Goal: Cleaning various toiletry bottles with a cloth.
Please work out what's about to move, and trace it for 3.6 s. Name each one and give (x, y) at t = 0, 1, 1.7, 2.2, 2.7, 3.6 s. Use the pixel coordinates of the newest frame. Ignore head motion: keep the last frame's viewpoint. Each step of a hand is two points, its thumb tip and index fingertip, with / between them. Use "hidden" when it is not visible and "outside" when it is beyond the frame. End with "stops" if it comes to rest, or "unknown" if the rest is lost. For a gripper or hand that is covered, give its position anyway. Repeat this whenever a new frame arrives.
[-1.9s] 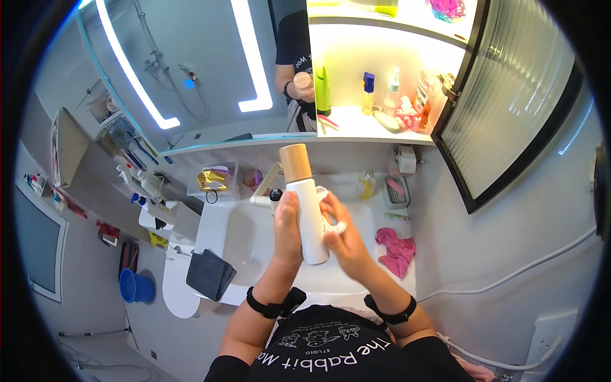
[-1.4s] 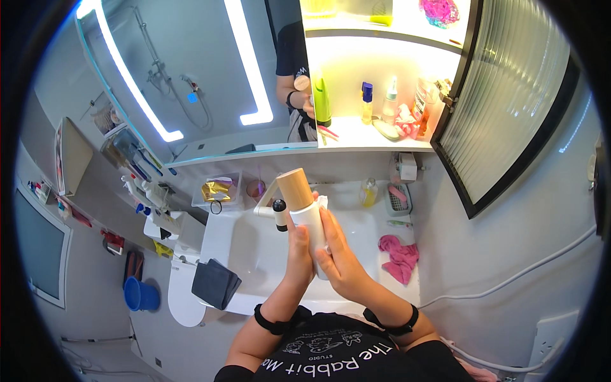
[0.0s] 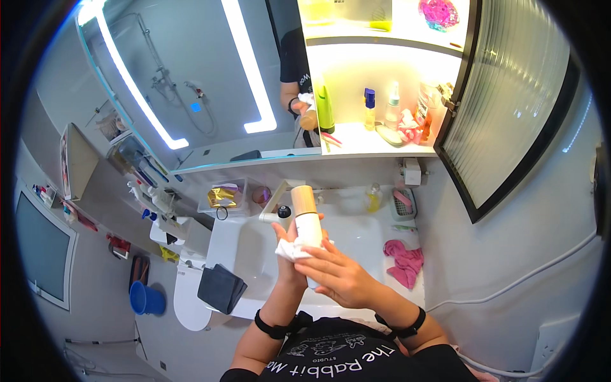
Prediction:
white bottle with wooden cap: (308, 231) (293, 231) (332, 261) (295, 255) (366, 124) (340, 97)
white cleaning wipe: (290, 250) (357, 221) (350, 227) (320, 259) (370, 165) hidden
left hand: (266, 222)/(316, 214) (279, 218)/(289, 203) (343, 269)/(331, 233) (297, 263)/(292, 232) (290, 243)/(285, 219) (320, 251)/(319, 234)
right hand: (314, 288)/(300, 264) (350, 235)/(355, 229) (337, 255)/(348, 237) (311, 287)/(312, 257) (354, 150)/(367, 144) (362, 108)/(375, 95)

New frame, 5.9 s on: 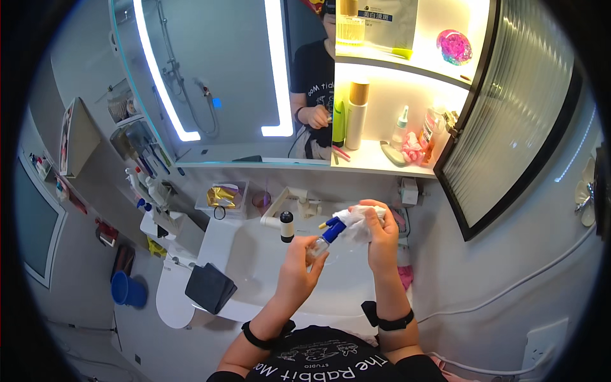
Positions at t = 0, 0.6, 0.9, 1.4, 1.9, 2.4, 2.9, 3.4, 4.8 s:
white cleaning wipe: (358, 221) (307, 243) (307, 240) (273, 276) (285, 264) (302, 241) (302, 237) (279, 273) (340, 265)
small clear bottle with blue cap: (326, 239) (289, 235) (285, 239) (266, 249) (283, 247) (282, 231) (285, 242) (261, 253) (288, 287)
left hand: (327, 255)/(318, 241) (287, 242)/(303, 242) (277, 242)/(296, 244) (253, 259)/(271, 258) (271, 254)/(286, 248) (279, 234)/(306, 228) (289, 241)/(313, 236) (270, 250)/(295, 251) (283, 266)/(310, 276)
right hand: (368, 208)/(360, 203) (308, 258)/(312, 227) (311, 249)/(306, 232) (276, 286)/(276, 274) (287, 273)/(286, 266) (304, 253)/(305, 244) (305, 246)/(303, 238) (285, 282)/(278, 275) (339, 272)/(342, 256)

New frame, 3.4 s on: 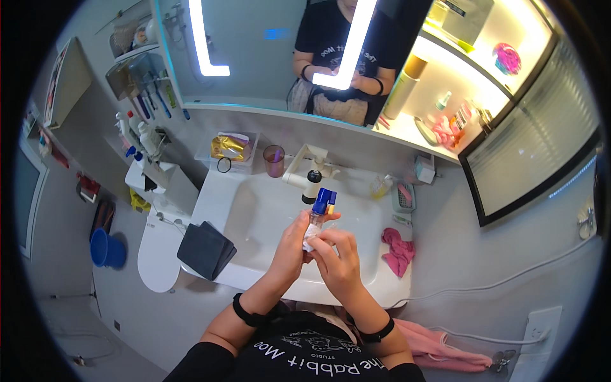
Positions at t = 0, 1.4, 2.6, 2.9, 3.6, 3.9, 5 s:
white cleaning wipe: (311, 238) (387, 234) (341, 247) (373, 238) (357, 238) (368, 234) (360, 238)
small clear bottle with blue cap: (317, 216) (344, 244) (350, 227) (357, 238) (352, 226) (350, 224) (367, 234)
left hand: (305, 211)/(328, 214) (323, 230)/(351, 244) (328, 220)/(347, 233) (342, 232)/(356, 242) (352, 244)/(349, 220) (358, 246)/(349, 221) (357, 253)/(351, 223)
right hand: (314, 249)/(314, 241) (383, 241)/(394, 225) (344, 254)/(345, 245) (372, 244)/(373, 238) (361, 239)/(363, 235) (372, 239)/(376, 232) (357, 249)/(362, 243)

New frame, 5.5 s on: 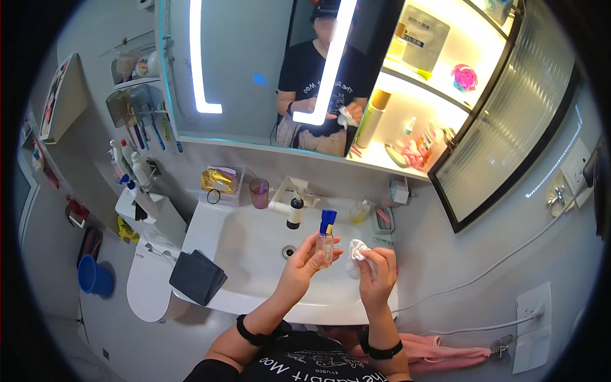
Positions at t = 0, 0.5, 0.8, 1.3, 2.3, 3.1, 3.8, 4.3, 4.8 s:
white cleaning wipe: (358, 254) (315, 275) (351, 238) (357, 254) (339, 228) (321, 247) (347, 227) (322, 264) (301, 252)
small clear bottle with blue cap: (326, 237) (320, 236) (325, 232) (336, 236) (326, 245) (334, 247) (309, 237) (313, 241) (297, 233)
left hand: (326, 254)/(327, 232) (309, 243)/(326, 234) (316, 238)/(328, 229) (336, 259)/(333, 224) (328, 267)/(327, 237) (315, 274)/(315, 253) (287, 239)/(304, 241) (290, 239)/(313, 245) (276, 235)/(293, 244)
right hand: (360, 261)/(364, 254) (316, 276)/(316, 270) (355, 243)/(355, 237) (357, 254)/(359, 249) (339, 242)/(340, 231) (320, 263)/(316, 250) (353, 240)/(356, 231) (331, 263)/(334, 257) (306, 254)/(307, 244)

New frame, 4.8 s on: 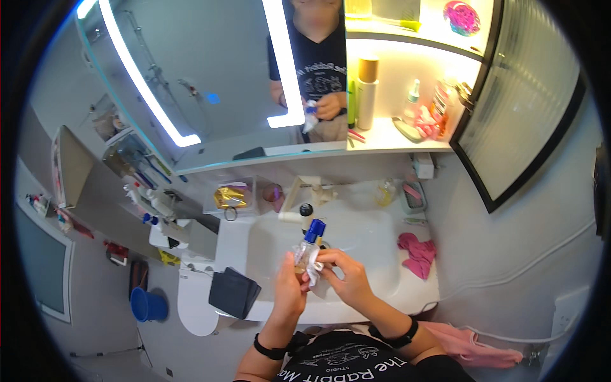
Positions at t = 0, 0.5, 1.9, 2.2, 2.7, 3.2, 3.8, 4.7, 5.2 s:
white cleaning wipe: (314, 266) (307, 241) (355, 220) (364, 234) (374, 245) (344, 261) (364, 252) (392, 159) (430, 169)
small clear bottle with blue cap: (308, 244) (298, 233) (339, 248) (353, 265) (356, 248) (321, 241) (352, 242) (389, 113) (379, 108)
left hand: (287, 251)/(307, 257) (319, 263)/(307, 247) (333, 260)/(323, 241) (343, 275)/(351, 263) (337, 265)/(351, 258) (296, 252)/(324, 253) (334, 254)/(340, 247) (346, 256)/(352, 254) (347, 255)/(352, 254)
right hand: (320, 267)/(318, 257) (323, 252)/(317, 241) (366, 242)/(367, 235) (376, 248)/(381, 245) (374, 267)/(376, 264) (340, 254)/(338, 253) (352, 238)/(356, 224) (384, 122)/(395, 116) (392, 134)/(406, 123)

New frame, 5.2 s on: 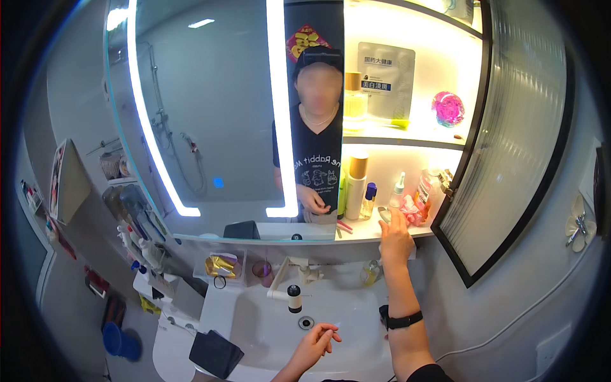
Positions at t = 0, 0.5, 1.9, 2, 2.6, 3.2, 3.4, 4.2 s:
white cleaning wipe: (412, 252) hidden (333, 304) (355, 295) (325, 314) (326, 308) (359, 296) (345, 309)
pale green skin scrubber: (386, 215) (381, 226) (320, 331) (314, 329) (314, 326) (311, 327) (305, 319) (301, 314)
left hand: (330, 330)/(336, 329) (341, 333)/(346, 331) (301, 319)/(324, 328) (297, 317)/(322, 326) (302, 320)/(317, 322) (322, 329)/(310, 320) (314, 324)/(300, 313) (309, 321)/(297, 306)
right hand: (379, 221)/(392, 210) (386, 240)/(392, 228) (344, 318)/(337, 309) (359, 307)/(355, 299) (329, 328)/(328, 319) (339, 319)/(335, 313) (366, 306)/(366, 297) (352, 318)/(354, 311)

